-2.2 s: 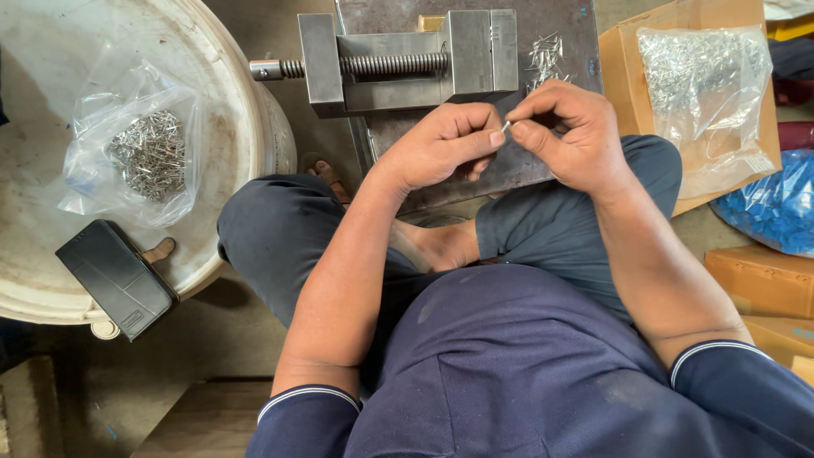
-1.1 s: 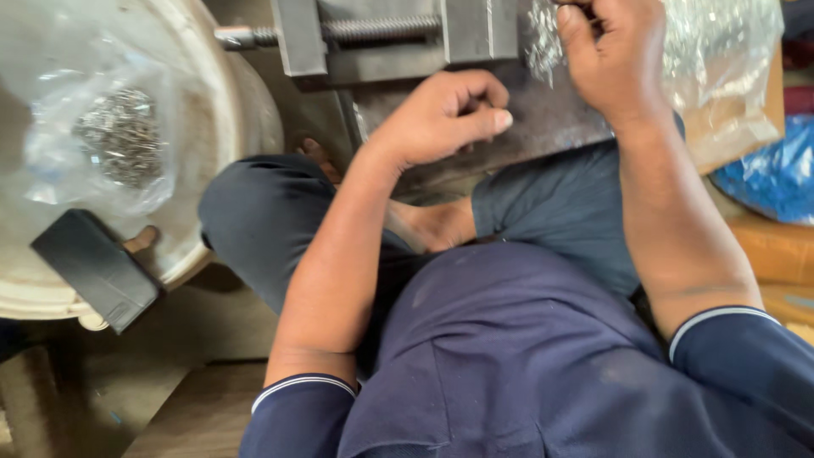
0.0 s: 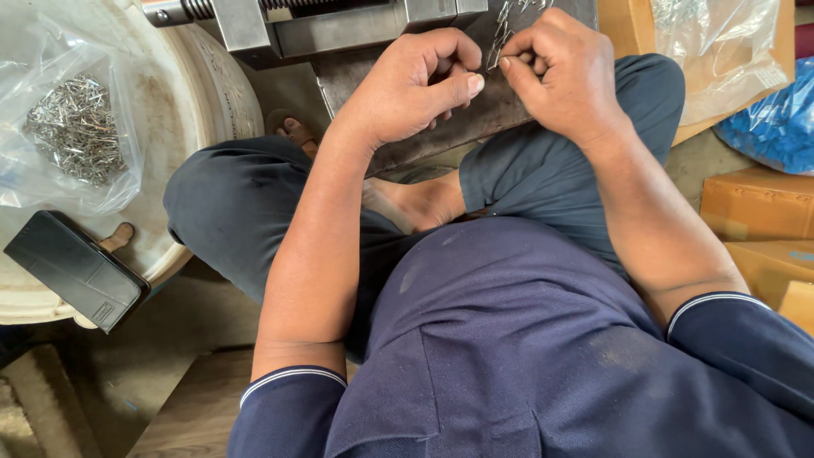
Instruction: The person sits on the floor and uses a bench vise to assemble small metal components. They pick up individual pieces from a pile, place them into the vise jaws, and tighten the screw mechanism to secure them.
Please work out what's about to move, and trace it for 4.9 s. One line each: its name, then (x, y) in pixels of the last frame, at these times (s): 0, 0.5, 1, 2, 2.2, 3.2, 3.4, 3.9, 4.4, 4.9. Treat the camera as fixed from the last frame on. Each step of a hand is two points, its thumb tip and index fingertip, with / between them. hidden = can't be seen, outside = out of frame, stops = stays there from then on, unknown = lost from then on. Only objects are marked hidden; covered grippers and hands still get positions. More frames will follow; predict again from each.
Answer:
small silver metal pin: hidden hidden hidden hidden hidden (503, 58) (503, 55) (477, 54) outside outside
left hand: (480, 83)/(475, 78) (479, 88)/(484, 42) (474, 63)/(472, 89) (474, 71)/(473, 80) (472, 71)/(474, 78) (481, 75)/(472, 79) (484, 82)/(473, 80) (486, 75)/(478, 88) (485, 91)/(472, 84) (485, 93)/(475, 85)
right hand: (511, 63)/(516, 58) (507, 60)/(508, 57) (488, 65)/(494, 62) outside (523, 23)/(519, 17) (520, 63)/(523, 55) (508, 55)/(518, 51) (495, 46)/(497, 41) outside outside

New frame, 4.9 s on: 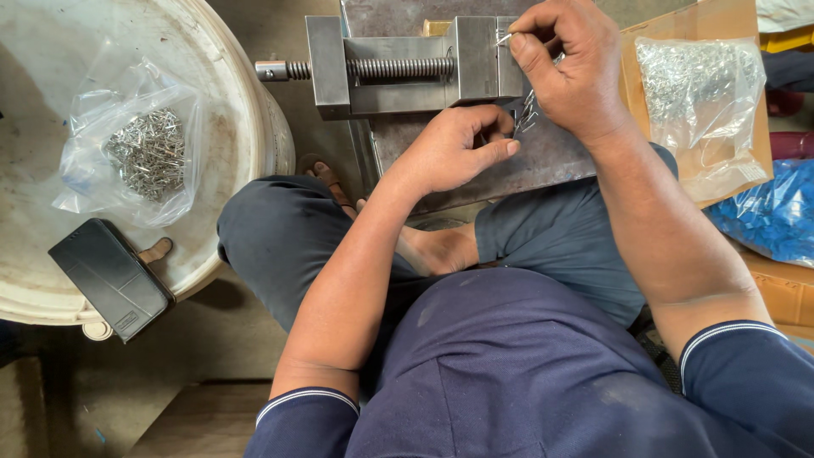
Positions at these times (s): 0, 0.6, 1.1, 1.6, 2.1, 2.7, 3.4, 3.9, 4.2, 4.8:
small silver metal pin: hidden hidden hidden (513, 136) (512, 136) (511, 131) (503, 43) (504, 41) (506, 32) (505, 30)
left hand: (515, 149)/(506, 142) (516, 150)/(508, 140) (507, 142)/(505, 136) (505, 136)/(503, 133) (508, 135)/(509, 126) (507, 136)/(492, 152) (511, 149)/(504, 140) stops
right hand: (520, 37)/(525, 35) (522, 33)/(526, 33) (544, 75)/(544, 68) (522, 141)/(525, 137) (519, 137)/(522, 132) (516, 133)/(521, 128) (520, 46)/(521, 43) (523, 38)/(525, 40) (524, 30)/(525, 33) (524, 30)/(522, 29)

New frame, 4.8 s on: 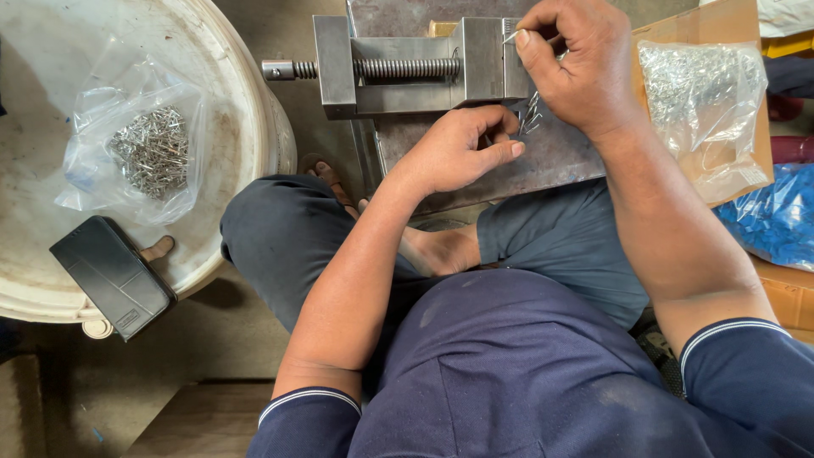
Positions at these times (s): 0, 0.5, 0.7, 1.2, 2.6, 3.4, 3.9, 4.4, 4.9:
small silver metal pin: hidden hidden hidden hidden (492, 127) (489, 133) (486, 34) hidden hidden
left hand: (520, 150)/(510, 140) (510, 155)/(504, 152) (514, 147)/(507, 135) (509, 155)/(504, 145) (492, 156)/(481, 143) (483, 148)/(470, 142) (484, 142)/(469, 133) (478, 135)/(469, 124) (476, 133)/(472, 125)

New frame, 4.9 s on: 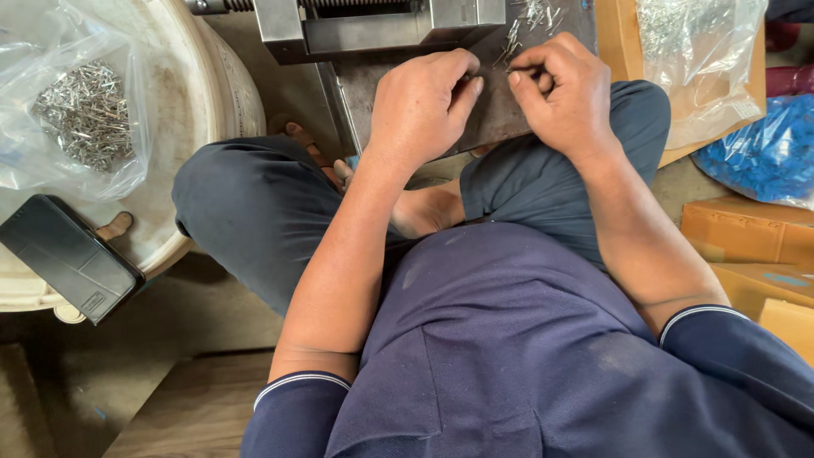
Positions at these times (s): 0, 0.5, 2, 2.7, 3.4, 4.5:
small silver metal pin: hidden hidden hidden (507, 56) (493, 70) outside
left hand: (475, 83)/(470, 72) (488, 85)/(483, 71) (487, 91)/(481, 65) (485, 91)/(482, 67) (487, 85)/(480, 65) (489, 93)/(482, 70)
right hand: (517, 74)/(522, 68) (516, 68)/(516, 73) outside (521, 61)/(526, 55) (518, 59)/(515, 65) outside

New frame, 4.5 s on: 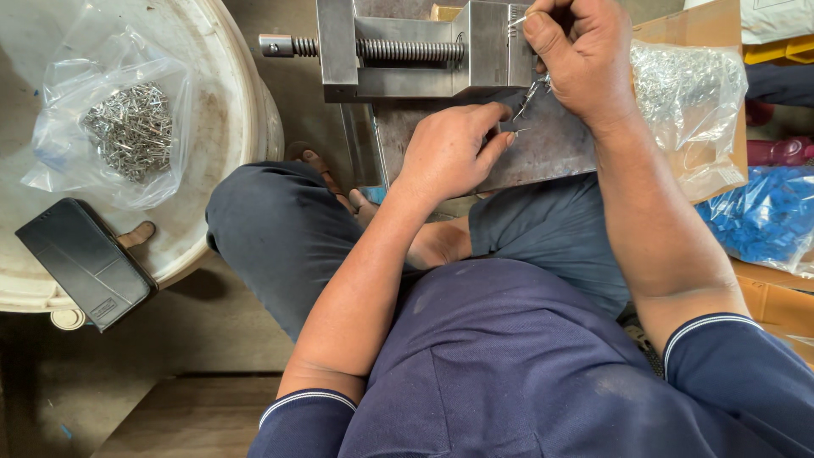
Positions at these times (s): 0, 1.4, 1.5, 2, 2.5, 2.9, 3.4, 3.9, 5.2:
small silver metal pin: (521, 131) (517, 132) (520, 132) (528, 128) (517, 128) (534, 32) (521, 23) (519, 25) hidden
left hand: (510, 137)/(505, 117) (498, 131)/(500, 117) (499, 134)/(499, 120) (510, 151)/(511, 128) (510, 141)/(496, 138) (515, 141)/(507, 120) stops
right hand: (529, 19)/(535, 31) (529, 138)/(532, 133) (524, 145)/(527, 135) (527, 136)/(522, 134) (524, 133)/(525, 125) (550, 32)/(555, 34) (537, 21)/(538, 21) (533, 24)/(536, 22) (528, 126)/(533, 118)

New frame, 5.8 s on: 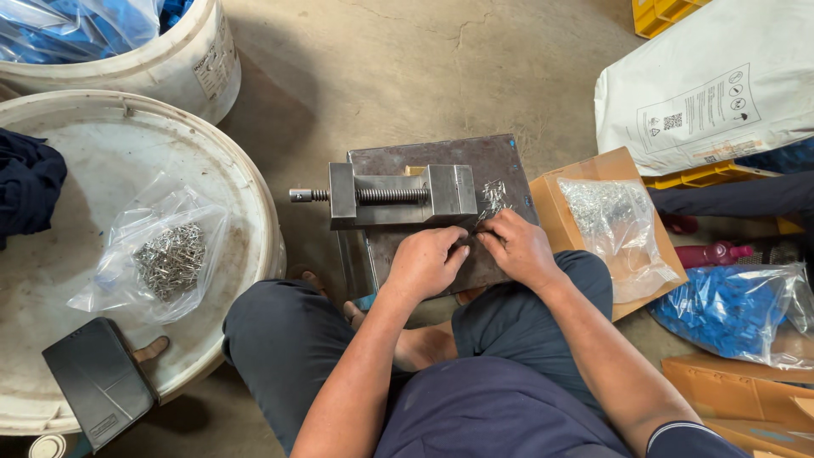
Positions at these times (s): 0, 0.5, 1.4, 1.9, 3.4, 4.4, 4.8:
small silver metal pin: hidden (477, 237) (461, 176) hidden hidden hidden hidden
small silver metal pin: hidden hidden hidden hidden (467, 234) (460, 182) (453, 182)
right hand: (480, 237)/(482, 228) (484, 238)/(482, 238) (471, 174)/(473, 173) (484, 188)/(487, 190) (468, 230)/(481, 231) (473, 184)/(473, 180) (469, 181)/(465, 179)

